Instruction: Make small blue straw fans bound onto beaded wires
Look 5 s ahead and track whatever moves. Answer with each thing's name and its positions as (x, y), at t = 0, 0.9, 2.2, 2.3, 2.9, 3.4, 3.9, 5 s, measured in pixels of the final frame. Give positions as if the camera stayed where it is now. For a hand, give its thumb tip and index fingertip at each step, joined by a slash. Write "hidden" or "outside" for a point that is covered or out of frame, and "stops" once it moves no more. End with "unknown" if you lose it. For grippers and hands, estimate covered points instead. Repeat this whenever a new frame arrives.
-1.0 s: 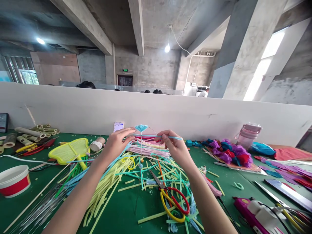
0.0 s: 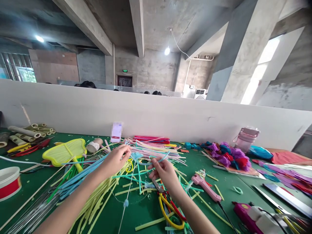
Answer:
wire hoop frame with blue woven fan: (132, 177) (138, 206) (139, 211) (140, 212) (140, 212) (141, 211) (140, 212) (145, 192)
light blue pipe cleaner: (155, 164) (143, 181) (140, 185) (141, 185) (141, 184) (142, 182) (139, 181) (123, 175)
left hand: (132, 152)/(130, 158) (133, 177)/(133, 183) unknown
right hand: (152, 159)/(153, 163) (144, 181)/(142, 182) (145, 183)/(142, 182) (145, 183)/(142, 182) (145, 186)/(142, 183) (145, 183)/(144, 180) (142, 185)/(140, 185) (156, 170)/(156, 173)

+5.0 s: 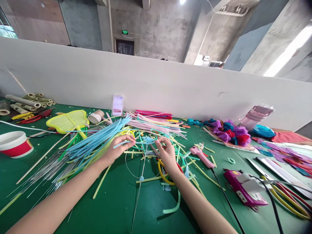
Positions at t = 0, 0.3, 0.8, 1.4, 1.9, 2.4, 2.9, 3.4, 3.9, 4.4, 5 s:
wire hoop frame with blue woven fan: (145, 157) (147, 156) (141, 160) (141, 171) (140, 170) (138, 171) (137, 170) (138, 170) (137, 169) (140, 168) (140, 165)
light blue pipe cleaner: (124, 142) (124, 142) (123, 142) (128, 149) (128, 149) (126, 147) (122, 147) stops
left hand: (136, 142)/(133, 144) (136, 141)/(132, 144) (134, 144)/(134, 139) (140, 154)/(138, 152) (140, 152)/(135, 152) (143, 153)/(142, 146) (142, 152)/(141, 146) (143, 152)/(141, 146) (142, 151)/(142, 146) (141, 149)/(136, 153) (139, 147)/(133, 153)
right hand: (157, 140)/(156, 143) (159, 139)/(158, 141) (154, 140)/(154, 144) (145, 155)/(144, 151) (145, 153)/(146, 152) (144, 152)/(146, 149) (145, 150)/(146, 153) (145, 149)/(146, 151) (143, 150)/(145, 153) (145, 148)/(145, 151) (145, 147)/(146, 150)

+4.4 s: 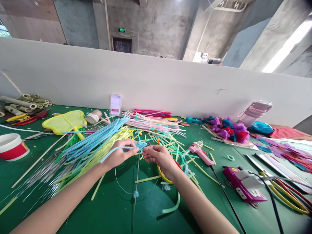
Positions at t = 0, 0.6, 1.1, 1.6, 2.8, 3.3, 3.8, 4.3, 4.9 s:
wire hoop frame with blue woven fan: (138, 168) (138, 165) (137, 167) (138, 169) (144, 170) (147, 170) (147, 169) (149, 170) (151, 171)
light blue pipe cleaner: (121, 148) (119, 147) (120, 149) (121, 152) (122, 163) (123, 166) (123, 165) (124, 165) (126, 168)
left hand: (139, 149)/(135, 153) (138, 147)/(131, 153) (138, 150)/(140, 141) (137, 150)/(140, 143) (133, 156)/(142, 145) (149, 149)/(145, 151) (151, 149)/(148, 152) (152, 149)/(147, 152) (155, 151)/(150, 154)
right hand: (144, 148)/(144, 151) (144, 146)/(144, 149) (143, 149)/(143, 151) (143, 148)/(143, 153) (147, 143)/(146, 149) (148, 145)/(148, 147) (149, 144)/(149, 143) (153, 140)/(150, 146) (153, 141)/(152, 148)

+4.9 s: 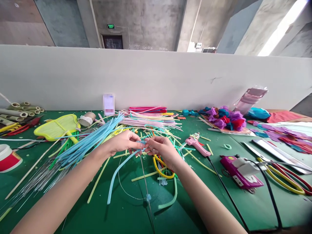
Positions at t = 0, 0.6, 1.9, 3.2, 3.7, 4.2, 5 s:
wire hoop frame with blue woven fan: (144, 169) (143, 167) (142, 164) (139, 168) (139, 168) (128, 152) (125, 140)
light blue pipe cleaner: (118, 168) (119, 165) (119, 157) (131, 146) (132, 144) (124, 124) (122, 116)
left hand: (147, 148)/(143, 151) (139, 143)/(137, 146) (138, 145)/(133, 143) (133, 147)/(131, 151) (134, 144)/(129, 146) (117, 117)/(120, 121) (121, 116)/(118, 116)
right hand: (144, 138)/(145, 145) (145, 138)/(147, 143) (145, 138)/(147, 144) (139, 143)/(141, 146) (138, 142)/(141, 146) (130, 126)/(130, 128) (144, 105)/(138, 110)

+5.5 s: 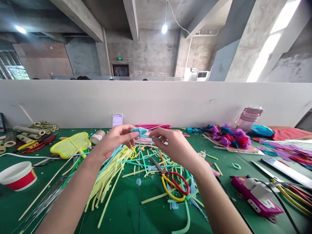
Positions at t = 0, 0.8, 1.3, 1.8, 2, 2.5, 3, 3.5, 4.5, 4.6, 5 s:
wire hoop frame with blue woven fan: (139, 155) (144, 165) (145, 171) (144, 171) (144, 156) (146, 151) (147, 151) (155, 145) (167, 117) (162, 117) (145, 110)
light blue pipe cleaner: (141, 133) (146, 139) (150, 144) (149, 143) (142, 132) (144, 128) (144, 129) (153, 128) (175, 104) (165, 107) (137, 113)
left hand: (141, 134)/(139, 134) (156, 146)/(154, 141) (158, 151)/(158, 147) (154, 149)/(154, 148) (150, 136)/(145, 140) (151, 133)/(147, 134) (153, 134)/(148, 133) (149, 129)/(149, 129) (140, 123)/(143, 137) (144, 121)/(159, 139) (130, 113)/(141, 120)
right hand: (154, 139)/(149, 138) (159, 139)/(155, 140) (163, 142)/(160, 147) (159, 143)/(155, 144) (158, 127)/(155, 123) (152, 126)/(151, 124) (152, 127)/(151, 127) (164, 121)/(163, 121) (200, 106)/(190, 110) (190, 112)/(181, 114) (149, 135)/(142, 133)

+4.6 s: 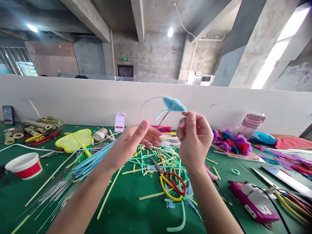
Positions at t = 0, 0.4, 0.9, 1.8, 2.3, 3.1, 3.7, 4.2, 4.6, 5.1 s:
wire hoop frame with blue woven fan: (163, 118) (148, 111) (134, 118) (132, 121) (133, 120) (132, 121) (132, 122) (118, 115) (121, 116) (116, 115)
light blue pipe cleaner: (167, 109) (141, 113) (132, 120) (131, 118) (131, 119) (131, 119) (131, 120) (116, 113) (119, 113) (113, 112)
scissors with red and yellow handles: (168, 180) (168, 180) (168, 180) (166, 156) (154, 161) (163, 157) (162, 160) (151, 149) (137, 134) (128, 141)
left hand: (147, 120)/(160, 138) (134, 113)/(144, 120) (130, 117)/(133, 116) (127, 114)/(134, 119) (128, 114)/(133, 120) (127, 115)/(133, 121) (130, 117)/(133, 122) (114, 112)/(120, 115) (113, 108)/(122, 115) (102, 103)/(115, 110)
right hand: (190, 115)/(182, 116) (151, 134)/(145, 132) (169, 186)/(165, 168) (165, 159)/(170, 154) (160, 163)/(159, 160) (161, 156)/(162, 158) (168, 150)/(159, 159) unknown

